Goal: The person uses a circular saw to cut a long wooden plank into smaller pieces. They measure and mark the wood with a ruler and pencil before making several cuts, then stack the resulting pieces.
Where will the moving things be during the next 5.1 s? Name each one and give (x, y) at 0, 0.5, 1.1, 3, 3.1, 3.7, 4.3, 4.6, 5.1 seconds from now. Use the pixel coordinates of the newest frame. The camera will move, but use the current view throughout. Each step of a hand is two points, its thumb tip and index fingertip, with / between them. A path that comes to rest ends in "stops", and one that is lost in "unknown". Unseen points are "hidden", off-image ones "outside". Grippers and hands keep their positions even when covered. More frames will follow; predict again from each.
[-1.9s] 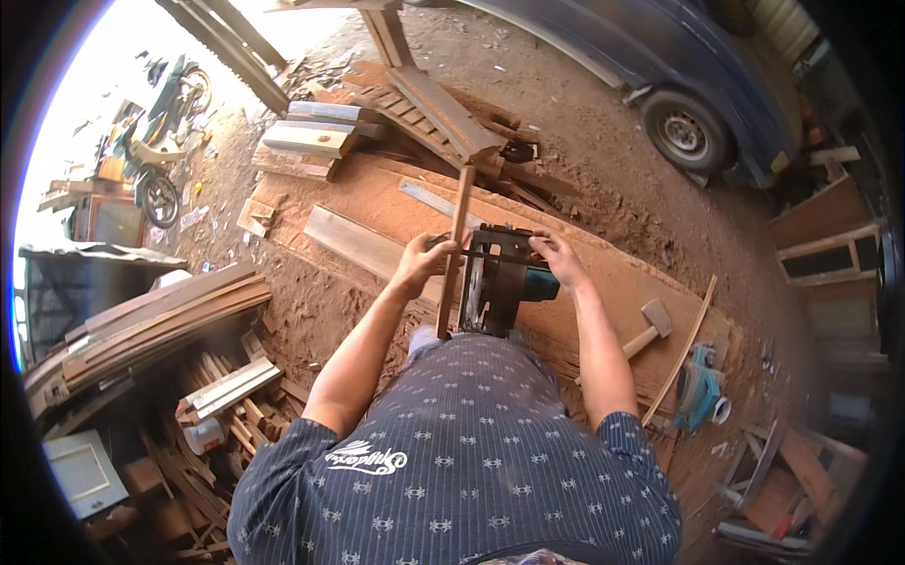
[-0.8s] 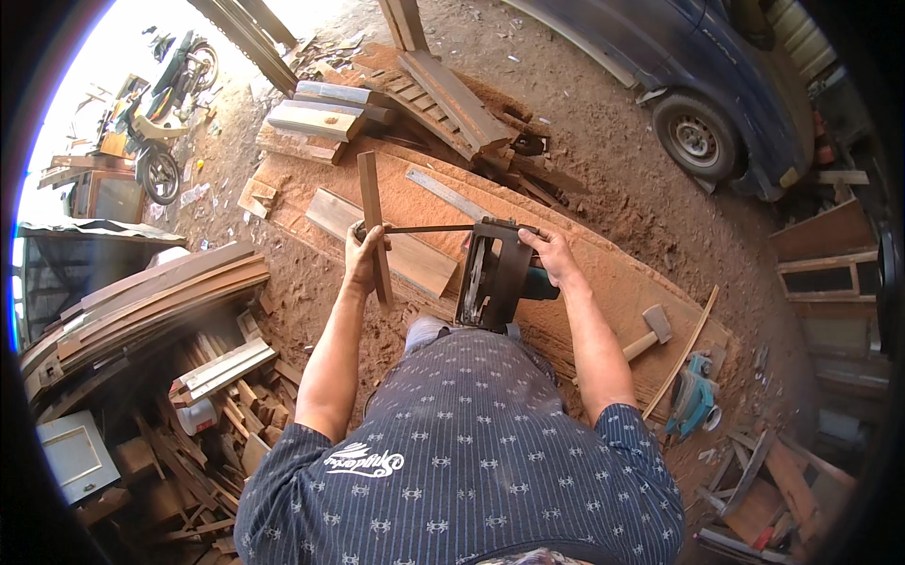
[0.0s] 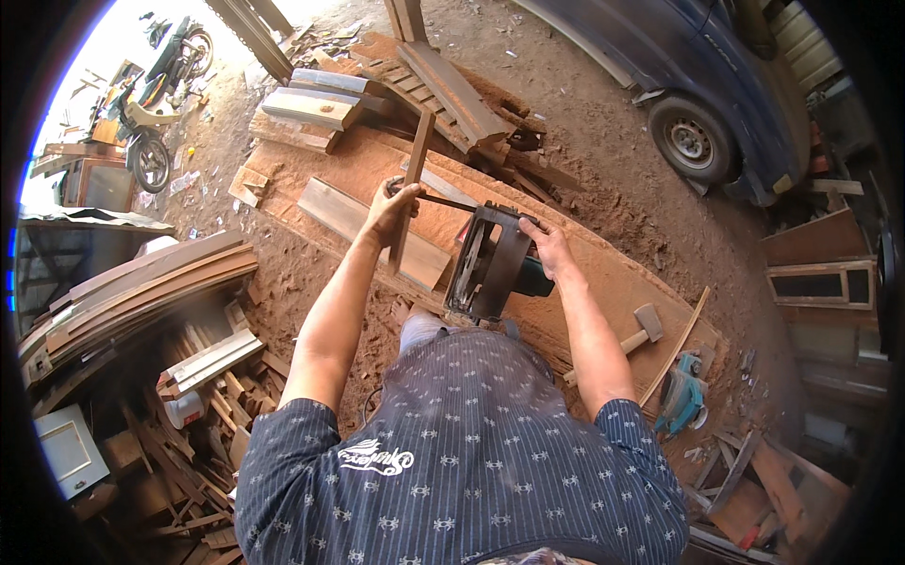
wooden saw fence with metal rod: (410, 192) (423, 195) (435, 189) (452, 202) (455, 203) (473, 198) (477, 199) (474, 198) (464, 196)
metal try square with red handle: (443, 185) (443, 185) (443, 185) (480, 141) (488, 141) (573, 249) (551, 256) (543, 200) (556, 197)
left hand: (417, 186)/(410, 181) (430, 189)/(421, 184) (426, 174)/(439, 177) (451, 185)/(472, 213) (452, 185)/(473, 213) (473, 176)/(489, 202) (476, 179)/(492, 203) (474, 179)/(490, 207) (455, 173)/(481, 203)
right hand: (522, 221)/(518, 224) (507, 228)/(505, 226) (509, 217)/(507, 226) (478, 227)/(488, 219) (483, 225)/(491, 221) (591, 318)/(593, 319) (577, 307)/(581, 307) (545, 232)/(533, 234) (528, 237)/(522, 230)

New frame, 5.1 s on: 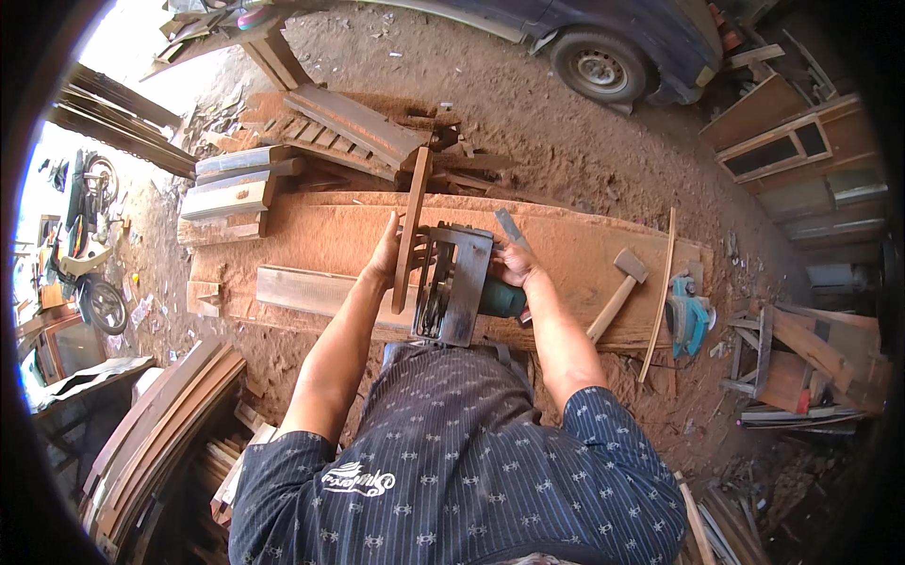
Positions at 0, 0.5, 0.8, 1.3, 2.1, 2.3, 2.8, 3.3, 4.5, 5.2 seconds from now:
wooden saw fence with metal rod: (410, 229) (422, 229) (426, 229) (423, 227) (416, 225) (417, 224) (429, 229) (444, 231) stops
metal try square with red handle: (515, 237) (508, 237) (505, 237) (524, 258) (516, 234) (519, 236) (512, 239) (507, 235) (569, 249) (521, 267)
left hand: (392, 212)/(428, 228) (413, 213)/(434, 228) (418, 212)/(440, 228) (412, 212)/(439, 228) (402, 212)/(431, 229) (402, 212)/(430, 228) (425, 215)/(441, 234) (433, 222)/(438, 228) stops
right hand: (486, 240)/(477, 235) (489, 251)/(497, 221) (490, 254)/(497, 220) (509, 247)/(501, 243) (491, 243)/(478, 238) (492, 242)/(483, 233) (493, 254)/(493, 245) (531, 247)/(517, 249) (584, 279)/(578, 272) (547, 277)/(551, 269)

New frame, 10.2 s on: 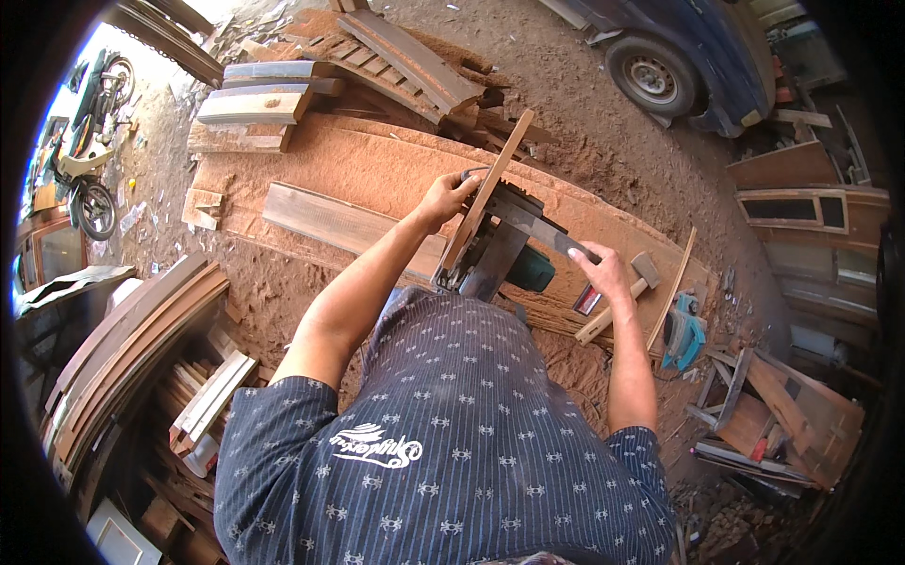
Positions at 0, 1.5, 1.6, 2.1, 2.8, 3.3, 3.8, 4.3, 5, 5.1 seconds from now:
wooden saw fence with metal rod: (485, 191) (485, 190) (484, 190) (485, 190) (486, 191) (484, 190) (482, 187) (468, 183) (457, 185) (457, 185)
metal try square with red handle: (549, 234) (547, 233) (547, 233) (547, 233) (547, 234) (546, 233) (585, 240) (575, 235) stops
left hand: (477, 179)/(483, 186) (478, 178)/(483, 187) (477, 178)/(482, 187) (477, 178)/(483, 187) (477, 179)/(485, 182) (476, 179)/(481, 187) (475, 175)/(481, 186) (462, 177)/(469, 178) (452, 180)/(458, 185) (452, 179)/(457, 186)
right hand: (573, 253)/(578, 247) (573, 253)/(577, 247) (572, 253)/(577, 247) (573, 253)/(577, 247) (574, 252)/(578, 248) (575, 250)/(579, 245) (586, 257)/(593, 258) (533, 208)/(516, 202) (521, 198)/(502, 200) (519, 195)/(500, 199)

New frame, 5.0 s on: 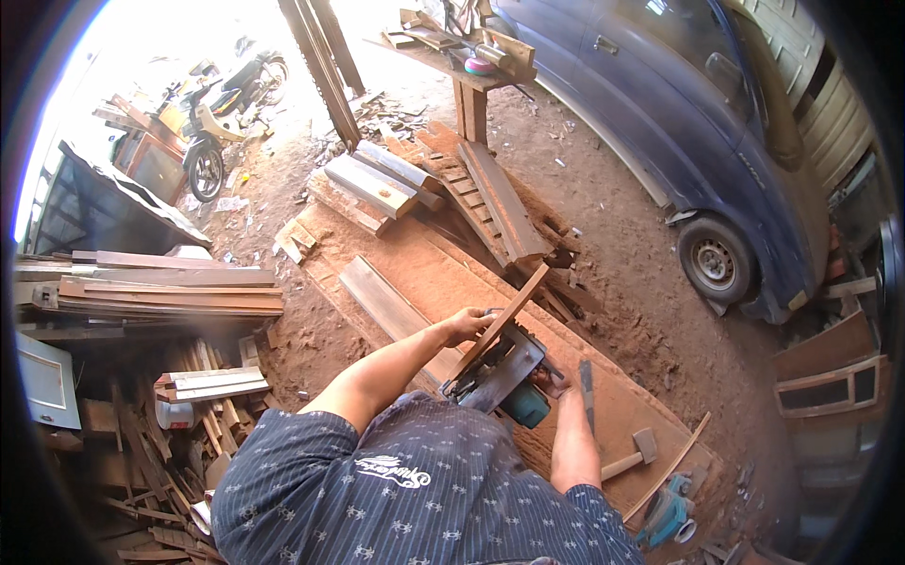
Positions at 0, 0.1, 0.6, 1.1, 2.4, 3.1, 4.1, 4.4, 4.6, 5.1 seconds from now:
teal circular saw: (502, 377) (500, 376) (504, 377) (504, 377) (502, 381) (490, 392) (450, 419) (447, 415) (460, 416) (465, 414)
wooden saw fence with metal rod: (499, 322) (499, 322) (503, 324) (504, 323) (498, 325) (488, 336) (390, 358) (355, 332) (374, 325) (371, 328)
left hand: (496, 316)/(501, 323) (496, 316)/(500, 323) (498, 317)/(502, 325) (501, 317)/(503, 325) (497, 319)/(500, 327) (466, 327)/(465, 329) (466, 444)/(474, 434) (456, 439)/(475, 430) (464, 441)/(484, 436) (467, 443)/(490, 432)
right hand: (549, 350)/(534, 348) (548, 347)/(532, 346) (554, 349)/(536, 349) (553, 355)/(534, 353) (541, 347)/(530, 355) (518, 361)/(509, 373) (431, 408)/(444, 408) (412, 407)/(414, 386) (421, 404)/(433, 387) (420, 397)/(441, 394)

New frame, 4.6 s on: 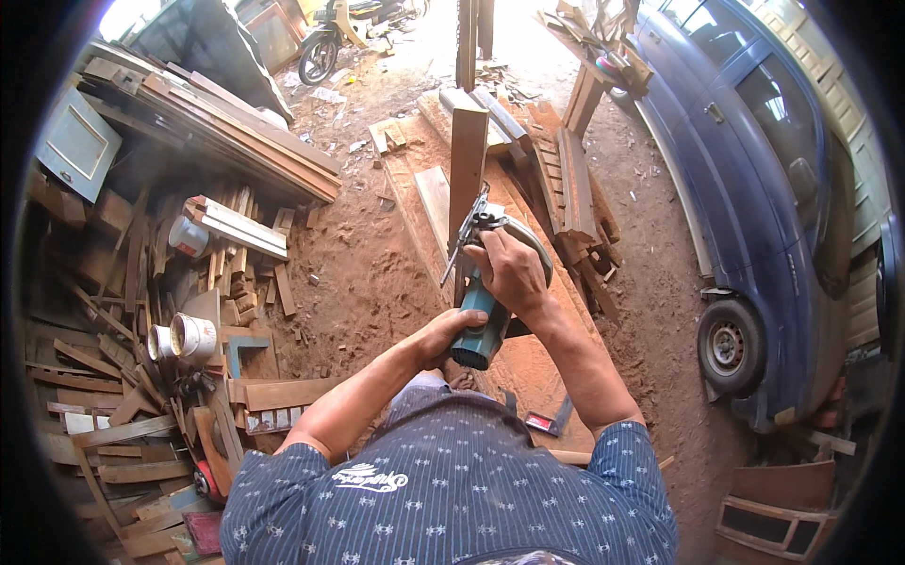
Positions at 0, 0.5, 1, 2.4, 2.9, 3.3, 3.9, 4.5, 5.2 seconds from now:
teal circular saw: (492, 285) (495, 290) (514, 287) (539, 318) (517, 324) (504, 305) (471, 287) (452, 272) (451, 269)
wooden saw fence with metal rod: (467, 172) (459, 180) (492, 181) (572, 264) (550, 276) (537, 254) (479, 227) hidden hidden
long wooden plank: (436, 209) (436, 209) (436, 209) (435, 189) (435, 215) (415, 192) stops
left hand: (484, 312)/(496, 327) (484, 318)/(501, 330) (468, 284)/(503, 329) (452, 203)/(472, 217) (432, 238)/(455, 230) (410, 210)/(430, 203) (454, 259)/(450, 268) (435, 253)/(427, 252) (434, 251)/(433, 241)
right hand: (470, 250)/(484, 246) (471, 249)/(484, 262) (532, 324)/(537, 309) (565, 318)/(559, 332) (535, 326)/(532, 336) (515, 314)/(517, 321) (461, 288)/(473, 290) (442, 274)/(454, 274) (438, 267)/(451, 267)

